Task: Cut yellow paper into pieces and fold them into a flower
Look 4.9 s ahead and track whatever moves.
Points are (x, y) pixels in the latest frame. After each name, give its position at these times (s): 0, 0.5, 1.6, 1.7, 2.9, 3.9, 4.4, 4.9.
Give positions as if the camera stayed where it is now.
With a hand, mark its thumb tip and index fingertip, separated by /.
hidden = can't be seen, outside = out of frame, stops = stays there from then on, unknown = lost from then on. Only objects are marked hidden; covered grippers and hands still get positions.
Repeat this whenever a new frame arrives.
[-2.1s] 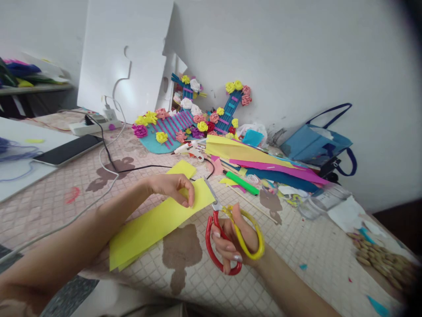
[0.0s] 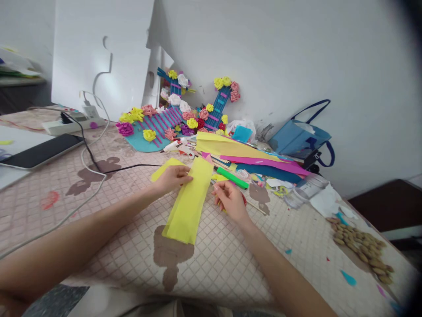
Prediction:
yellow paper strip: (190, 200) (196, 200) (199, 198) (200, 196) (202, 199) (204, 187) (203, 184) (202, 184)
yellow paper strip: (185, 203) (181, 206) (177, 208) stops
left hand: (195, 179)/(193, 174) (197, 177)/(196, 173) (200, 182)/(198, 180) (200, 182)/(198, 180) (205, 190)/(195, 194) (203, 191)/(195, 194) (202, 188)/(195, 192) (202, 187)/(191, 192)
right hand: (214, 188)/(215, 189) (210, 191)/(214, 195) (215, 189)/(215, 187) (215, 189)/(214, 187) (209, 194)/(207, 190) (204, 199)/(204, 198) (202, 203)/(204, 202) (202, 201)/(204, 202)

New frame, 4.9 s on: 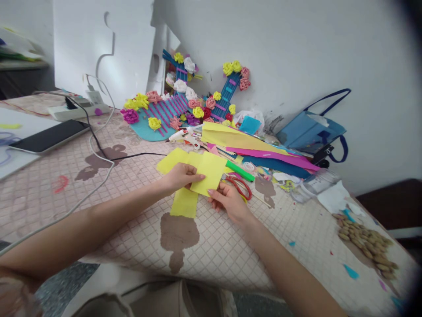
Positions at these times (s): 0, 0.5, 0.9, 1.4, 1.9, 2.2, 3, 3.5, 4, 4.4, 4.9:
yellow paper strip: (208, 174) (209, 175) (207, 178) (209, 180) (211, 192) (209, 193) (211, 205) (207, 196) (207, 187) (209, 181) (201, 188)
left hand: (208, 178)/(197, 182) (208, 180)/(193, 181) (208, 177)/(200, 180) (210, 180)/(199, 183) (212, 192)/(199, 192) (212, 193)/(196, 192) (212, 204)/(196, 201) (210, 194)/(196, 194) (209, 187)/(200, 188) (209, 181)/(198, 183) (208, 169)/(206, 173)
right hand: (208, 191)/(210, 192) (207, 193)/(209, 192) (207, 194)/(208, 193) (212, 186)/(209, 181) (222, 180)/(221, 180) (224, 178)/(221, 180) (221, 180)/(216, 186) (224, 180)/(220, 184) (219, 182)/(213, 185) (207, 193)/(206, 192) (202, 201)/(199, 199)

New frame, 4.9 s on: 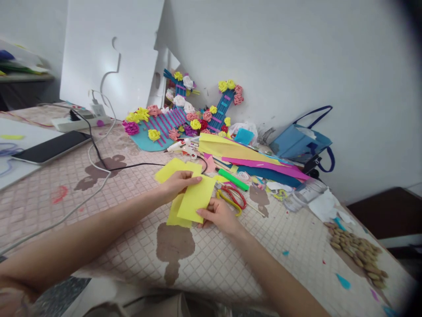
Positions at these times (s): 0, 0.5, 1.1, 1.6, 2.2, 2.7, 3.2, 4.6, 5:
scissors with red and yellow handles: (228, 193) (228, 193) (228, 193) (227, 194) (228, 188) (229, 184) (229, 186) (214, 206) (214, 207)
yellow paper strip: (197, 198) (192, 215) (193, 214) (200, 199) (194, 194) (196, 208) (194, 207) (182, 175) (181, 176)
left hand: (204, 180)/(202, 183) (210, 193)/(206, 194) (206, 186)/(201, 192) (205, 191)/(195, 194) (200, 186)/(193, 190) (204, 200)/(196, 202) (200, 205)/(201, 201) (186, 171)/(185, 168) (185, 171)/(185, 168)
right hand: (198, 211)/(196, 208) (211, 193)/(211, 198) (212, 193)/(212, 199) (232, 185)/(230, 188) (230, 191)/(232, 190) (213, 198)/(219, 194) (213, 197)/(218, 194) (227, 199)/(200, 222) (227, 199)/(201, 222)

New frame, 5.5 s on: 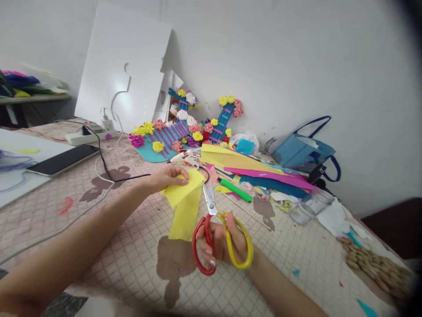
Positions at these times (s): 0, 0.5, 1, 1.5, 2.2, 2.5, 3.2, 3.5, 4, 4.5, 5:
scissors with red and yellow handles: (215, 217) (216, 219) (216, 219) (215, 219) (215, 220) (215, 221) (213, 219) (213, 218) (213, 219) (212, 218) (225, 208)
yellow paper strip: (184, 188) (184, 189) (183, 193) (182, 194) (181, 191) (181, 194) (183, 196) (182, 196) (185, 201) (184, 200) (174, 183)
left hand: (188, 183)/(187, 180) (187, 187)/(186, 183) (187, 191)/(187, 188) (186, 192)/(187, 189) (185, 191)/(185, 187) (185, 193)/(186, 190) (186, 197)/(187, 195) (186, 197)/(187, 196) (189, 205)/(191, 203) (189, 205)/(191, 203) (181, 177)/(179, 177)
right hand: (229, 210)/(201, 236) (229, 210)/(202, 238) (229, 210)/(202, 239) (228, 210)/(204, 240) (228, 211)/(214, 243) (229, 212)/(207, 244) (226, 212)/(210, 240) (225, 211)/(206, 240) (225, 210)/(205, 238) (225, 211)/(208, 238) (236, 203)/(220, 223)

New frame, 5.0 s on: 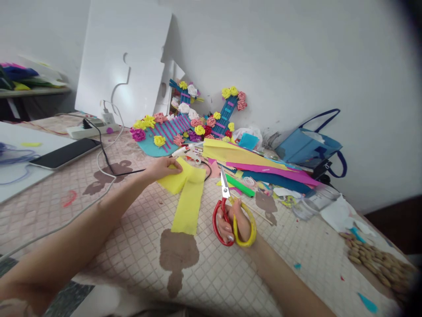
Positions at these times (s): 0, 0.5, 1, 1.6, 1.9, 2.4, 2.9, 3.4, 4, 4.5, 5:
scissors with red and yellow handles: (228, 203) (228, 199) (229, 199) (237, 202) stops
yellow paper strip: (189, 202) (190, 203) (190, 200) (189, 200) (201, 196) (206, 172) (210, 178) (215, 191) (205, 200) (203, 204) (204, 206)
left hand: (183, 171)/(181, 171) (189, 198)/(194, 194) (186, 185)/(187, 187) (184, 184)/(187, 187) (189, 185)/(192, 180) (200, 186)/(192, 187) (201, 191)/(194, 194) (199, 201)/(193, 200) (205, 191)/(199, 193) (207, 191)/(196, 195) (207, 193)/(195, 194)
right hand: (239, 198)/(222, 217) (224, 206)/(231, 202) (234, 205)/(236, 200) (202, 196)/(196, 197) (209, 193)/(207, 192) (209, 191)/(213, 194) (220, 182)/(208, 181) (211, 191)/(210, 185) (210, 191)/(208, 188) (211, 190)/(212, 195) (214, 189)/(213, 195)

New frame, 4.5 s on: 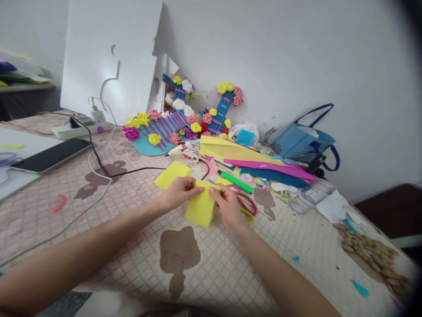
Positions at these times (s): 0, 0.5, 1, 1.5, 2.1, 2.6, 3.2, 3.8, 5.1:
yellow paper strip: (202, 203) (203, 205) (203, 206) (204, 204) (203, 203) (200, 197) (199, 192) (196, 182) (197, 180)
left hand: (206, 190)/(195, 194) (207, 192)/(194, 194) (207, 190)/(196, 193) (205, 189)/(196, 193) (202, 186)/(194, 190) (199, 179)/(191, 184) (197, 176)/(190, 181) (191, 169)/(186, 174) (191, 169)/(187, 172)
right hand: (211, 189)/(211, 194) (213, 188)/(212, 194) (213, 188)/(212, 195) (215, 187)/(213, 192) (210, 190)/(207, 191) (203, 197)/(200, 194) (197, 206)/(197, 202) (209, 190)/(209, 179) (203, 197)/(202, 198)

